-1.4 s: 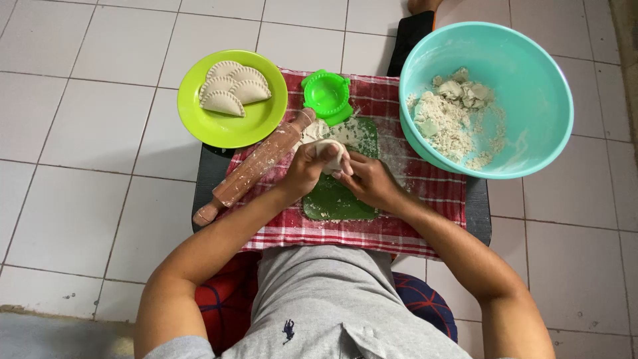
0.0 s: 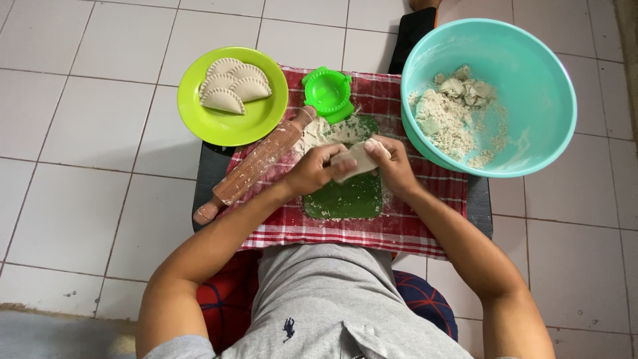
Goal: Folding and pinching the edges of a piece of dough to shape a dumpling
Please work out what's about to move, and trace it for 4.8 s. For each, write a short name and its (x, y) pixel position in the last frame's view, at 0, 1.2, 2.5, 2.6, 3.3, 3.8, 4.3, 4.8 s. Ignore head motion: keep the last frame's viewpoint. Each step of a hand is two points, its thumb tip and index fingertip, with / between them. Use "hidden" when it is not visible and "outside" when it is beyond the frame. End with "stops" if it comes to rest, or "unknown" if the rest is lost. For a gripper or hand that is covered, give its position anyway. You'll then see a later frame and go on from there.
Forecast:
left hand: (354, 165)/(350, 172) (357, 171)/(347, 189) (353, 162)/(342, 181) (355, 163)/(345, 183) (357, 169)/(352, 182) (358, 166)/(356, 173) (355, 158)/(350, 168) (348, 149)/(338, 162)
right hand: (366, 144)/(364, 158) (359, 147)/(365, 172) (367, 138)/(365, 155) (361, 146)/(361, 160) (357, 152)/(365, 169) (370, 135)/(372, 155) (366, 133)/(374, 153) (371, 128)/(372, 151)

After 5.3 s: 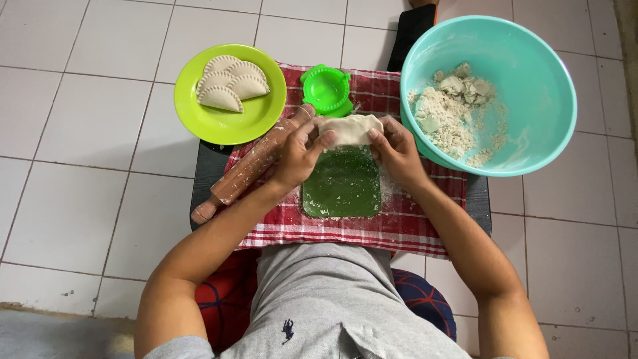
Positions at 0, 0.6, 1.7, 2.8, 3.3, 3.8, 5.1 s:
flattened piece of white dough: (350, 130) (342, 155) (339, 137) (347, 143) (344, 158) (349, 159) (354, 166)
left hand: (333, 136)/(336, 132) (337, 139)/(338, 128) (337, 136)/(342, 140) (348, 151)/(344, 154) (344, 147)/(339, 164) (344, 146)/(337, 162) (355, 167)/(339, 185)
right hand: (373, 130)/(372, 136) (354, 155)/(353, 147) (351, 148)/(352, 155) (361, 142)/(350, 151) (349, 161)/(350, 171) (357, 149)/(357, 168) (353, 158)/(354, 175)

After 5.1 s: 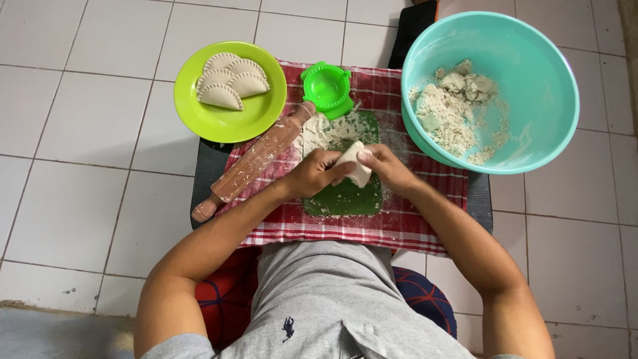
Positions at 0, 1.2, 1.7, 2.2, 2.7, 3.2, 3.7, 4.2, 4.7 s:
left hand: (355, 164)/(339, 183) (356, 168)/(343, 184) (351, 159)/(339, 181) (352, 170)/(339, 187) (351, 165)/(348, 174) (349, 155)/(346, 172) (341, 143)/(331, 169) (346, 152)/(338, 166) (339, 146)/(328, 169)

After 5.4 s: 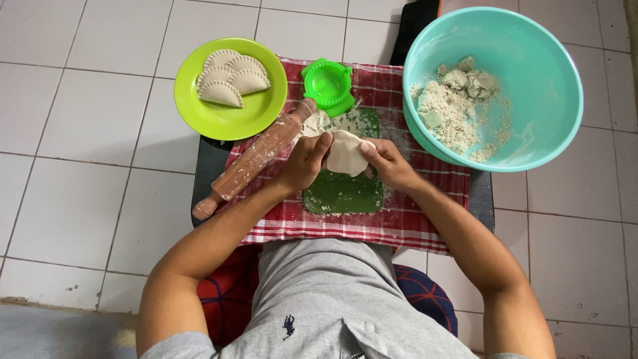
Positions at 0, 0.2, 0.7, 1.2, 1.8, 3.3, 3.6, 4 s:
left hand: (330, 138)/(330, 163) (350, 148)/(343, 166) (343, 143)/(346, 156) (343, 145)/(341, 153) (342, 147)/(346, 160) (352, 157)/(342, 168) (354, 170)/(347, 173) (348, 156)/(343, 166)
right hand: (361, 145)/(360, 168) (359, 144)/(356, 166) (359, 151)/(361, 175) (346, 163)/(355, 182) (354, 150)/(358, 164) (358, 147)/(358, 163) (365, 139)/(362, 158) (364, 139)/(356, 157)

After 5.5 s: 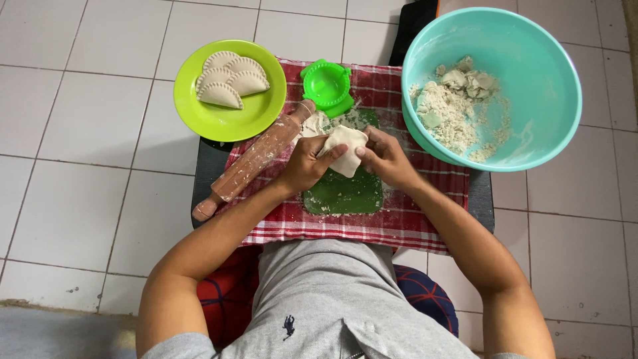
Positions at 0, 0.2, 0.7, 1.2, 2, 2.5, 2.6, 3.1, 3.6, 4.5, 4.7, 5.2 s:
left hand: (348, 145)/(344, 159) (353, 149)/(347, 159) (350, 147)/(346, 144) (355, 158)/(348, 128) (346, 144)/(339, 141) (346, 141)/(343, 136) (346, 145)/(344, 138) (349, 150)/(344, 148) (346, 144)/(344, 144) (340, 135)/(345, 132) (337, 136)/(343, 131) (344, 141)/(345, 134)
right hand: (357, 149)/(358, 151) (359, 143)/(363, 149) (354, 146)/(359, 139) (351, 151)/(352, 147) (343, 157)/(348, 144) (353, 143)/(356, 138) (353, 143)/(356, 137) (350, 147)/(349, 131) (351, 156)/(350, 134) (357, 142)/(357, 136) (349, 151)/(351, 139) (344, 154)/(348, 150)

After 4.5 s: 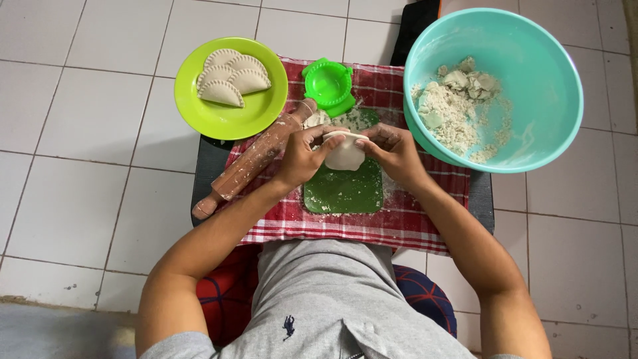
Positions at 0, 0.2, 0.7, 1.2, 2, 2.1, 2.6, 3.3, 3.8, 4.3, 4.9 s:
flattened piece of white dough: (345, 150) (344, 146) (343, 151) (344, 140) (345, 148) (345, 151) (345, 151) (341, 146) (348, 142) (350, 138) (350, 134)
left hand: (341, 135)/(345, 131) (338, 136)/(344, 131) (345, 140)/(346, 134) (344, 142)/(341, 129) (354, 156)/(348, 148) (354, 151)/(347, 149) (352, 147)/(349, 144) (344, 141)/(344, 131) (345, 141)/(341, 128) (331, 136)/(339, 131) (349, 146)/(337, 110)
right hand: (358, 142)/(357, 136) (350, 151)/(351, 139) (344, 154)/(348, 150) (348, 150)/(354, 147) (357, 144)/(360, 139) (353, 146)/(356, 139) (352, 147)/(351, 131) (348, 152)/(356, 152) (353, 147)/(361, 143) (364, 135)/(365, 130) (365, 135)/(361, 122)

